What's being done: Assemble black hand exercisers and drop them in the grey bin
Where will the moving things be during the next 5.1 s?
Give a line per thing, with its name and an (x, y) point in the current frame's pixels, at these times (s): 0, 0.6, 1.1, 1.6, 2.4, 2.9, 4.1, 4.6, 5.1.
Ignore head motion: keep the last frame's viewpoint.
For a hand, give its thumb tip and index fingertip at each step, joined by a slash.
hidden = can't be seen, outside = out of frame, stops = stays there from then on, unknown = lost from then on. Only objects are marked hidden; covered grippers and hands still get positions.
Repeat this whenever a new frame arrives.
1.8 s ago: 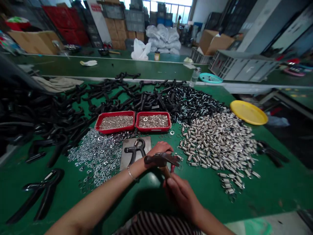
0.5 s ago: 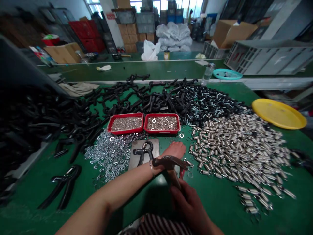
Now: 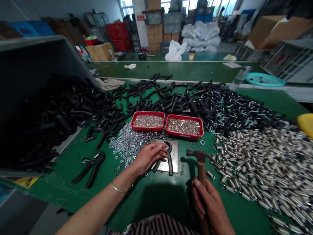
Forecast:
claw hammer with wooden handle: (202, 180) (185, 175) (176, 175) (177, 173) (184, 175) (185, 175) (172, 158) (209, 156) (244, 155)
black hand exerciser: (165, 157) (165, 157) (165, 157) (165, 157) (163, 156) (163, 156) (162, 159) (82, 163) (82, 168)
left hand: (161, 145)/(164, 145) (175, 182)/(181, 176) (135, 122)/(138, 122) (136, 116)/(138, 115) (163, 140)/(165, 141) (164, 143)/(165, 143) (161, 160)/(156, 157) (81, 167)/(81, 165) (104, 151)/(105, 154)
right hand: (194, 179)/(192, 185) (185, 176)/(183, 184) (177, 176)/(177, 178) (175, 174)/(177, 179) (179, 172)/(179, 177) (180, 173)/(179, 175) (176, 160)/(182, 166) unknown

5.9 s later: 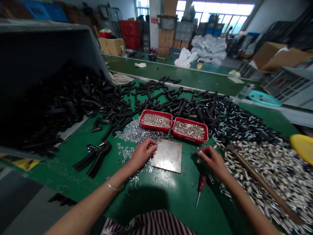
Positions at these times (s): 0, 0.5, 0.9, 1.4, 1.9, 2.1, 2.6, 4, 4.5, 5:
black exerciser handle: hidden hidden hidden hidden hidden hidden hidden hidden (80, 118) (169, 149)
silver metal spring: hidden (183, 151) (188, 152) (191, 148) (193, 151) (194, 151) (199, 150) (189, 148) (186, 151) (186, 147)
left hand: (156, 145)/(155, 145) (181, 155)/(182, 154) (189, 156)/(188, 155) (191, 148)/(190, 147) (191, 149)/(190, 147) (189, 149)/(188, 147) (194, 144)/(192, 143) (99, 132)/(106, 129) (89, 121)/(88, 116) (175, 141)/(175, 138)
right hand: (200, 151)/(202, 151) (190, 144)/(190, 146) (191, 151)/(191, 150) (197, 149)/(197, 147) (202, 149)/(201, 150) (202, 150)/(202, 149) (204, 152)/(202, 152) (191, 149)/(192, 145) (188, 150)/(188, 147) (190, 146)/(191, 144)

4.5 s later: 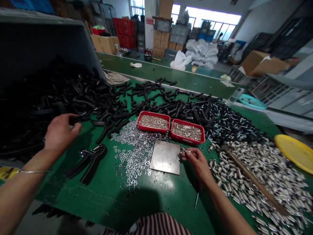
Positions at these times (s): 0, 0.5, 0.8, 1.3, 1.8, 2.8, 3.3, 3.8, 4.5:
black exerciser handle: (74, 120) (168, 152) (171, 157) (164, 161) (169, 153) (168, 156) (169, 160) (171, 154) (169, 154)
silver metal spring: (186, 153) (185, 149) (181, 148) (170, 143) (169, 140) (168, 140) (169, 142) (170, 136) (171, 136)
left hand: (85, 123)/(83, 117) (175, 143)/(174, 141) (180, 146)/(178, 145) (174, 148)/(173, 151) (175, 143)/(175, 146) (176, 142)/(174, 144) (176, 144)/(174, 147) (177, 137)/(175, 140) (178, 139)/(176, 142)
right hand: (188, 152)/(188, 149) (190, 148)/(190, 146) (187, 149)/(186, 147) (191, 154)/(189, 155) (190, 151)/(188, 150) (183, 158)/(180, 149) (221, 141)/(218, 141) (191, 153)/(189, 149) (182, 152)/(181, 150)

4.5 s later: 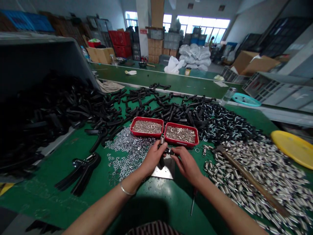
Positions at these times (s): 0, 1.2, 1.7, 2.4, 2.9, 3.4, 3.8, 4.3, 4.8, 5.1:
claw hammer with wooden handle: (247, 176) (247, 176) (247, 176) (247, 176) (237, 166) (245, 163) (200, 172) (193, 172) (186, 164) (181, 160)
black exerciser handle: (162, 159) (164, 163) (165, 161) (163, 159) (162, 158) (162, 158) (162, 157) (162, 159) (160, 157) (170, 159)
silver metal spring: (162, 140) (162, 152) (160, 152) (166, 153) (169, 153) (169, 153) (169, 153) (169, 153) hidden hidden
left hand: (167, 143)/(167, 146) (165, 149)/(166, 150) (163, 152)/(164, 154) (172, 154)/(170, 151) (176, 133)/(178, 134) (168, 134)/(170, 134) (164, 147)/(161, 149) (168, 154)/(164, 150) (165, 165)/(162, 142) (173, 166)/(163, 146)
right hand: (172, 156)/(171, 153) (170, 153)/(167, 168) (168, 161)/(168, 170) (177, 164)/(177, 161) (239, 165)/(236, 164) (236, 161)/(240, 163) (194, 169)/(196, 175) (190, 172)/(189, 174) (183, 161)/(181, 163) (177, 160)/(173, 157)

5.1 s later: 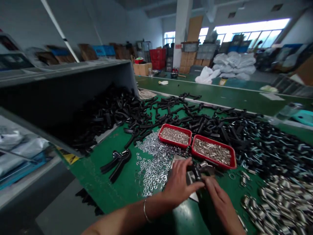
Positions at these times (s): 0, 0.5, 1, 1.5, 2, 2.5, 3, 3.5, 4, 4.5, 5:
claw hammer with wooden handle: (211, 183) (236, 213) stops
black exerciser handle: (197, 178) (190, 190) (212, 194) (200, 203) (201, 208) (198, 204) (185, 183) (185, 183) (184, 183) (179, 185) (178, 184)
black exerciser handle: hidden (130, 132) (142, 129) (181, 188) (182, 199) (191, 205) (177, 172) (177, 172) (189, 168) (187, 171) (186, 170)
left hand: (202, 187)/(192, 161) (142, 140)/(146, 140) (144, 130)/(145, 127) (192, 169)/(193, 171) (199, 175)/(199, 177) (197, 190)/(197, 186) (198, 152)/(199, 150) (204, 146)/(203, 147) (191, 160)/(192, 160) (186, 162)/(185, 160) (186, 169)/(183, 171)
right hand: (207, 181)/(201, 175) (199, 180)/(193, 181) (219, 190)/(214, 193) (208, 182)/(206, 189) (206, 181)/(206, 189) (202, 192)/(192, 193) (216, 157)/(215, 157) (208, 148)/(207, 149) (211, 145)/(210, 145) (200, 173)/(200, 177) (194, 171)/(195, 173)

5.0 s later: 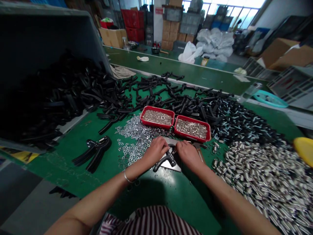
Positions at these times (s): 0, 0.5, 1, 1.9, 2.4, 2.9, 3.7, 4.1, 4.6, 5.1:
claw hammer with wooden handle: (200, 155) (207, 174) (199, 162) (187, 166) (237, 174) (227, 172) stops
red-handled screwdriver: (213, 183) (213, 183) (213, 183) (213, 183) (213, 183) (211, 152) (177, 141) (170, 135) (182, 141) (169, 137)
black exerciser handle: (162, 161) (163, 160) (169, 158) (169, 155) (163, 155) (162, 154) (159, 155) stops
black exerciser handle: (170, 148) (168, 148) (172, 148) (165, 151) (171, 156) stops
left hand: (169, 146)/(167, 148) (168, 149)/(166, 150) (171, 154)/(170, 154) (168, 159)/(165, 139) (164, 146)/(162, 136) (167, 153)/(167, 144) (163, 154)/(164, 145) stops
right hand: (177, 147)/(177, 149) (199, 159)/(204, 161) (194, 160)/(193, 160) (183, 163)/(184, 164) (224, 159)/(225, 164) (201, 157)/(204, 158) (173, 139)/(174, 139) (165, 134)/(166, 136) (178, 139)/(178, 140) (165, 138)/(167, 138)

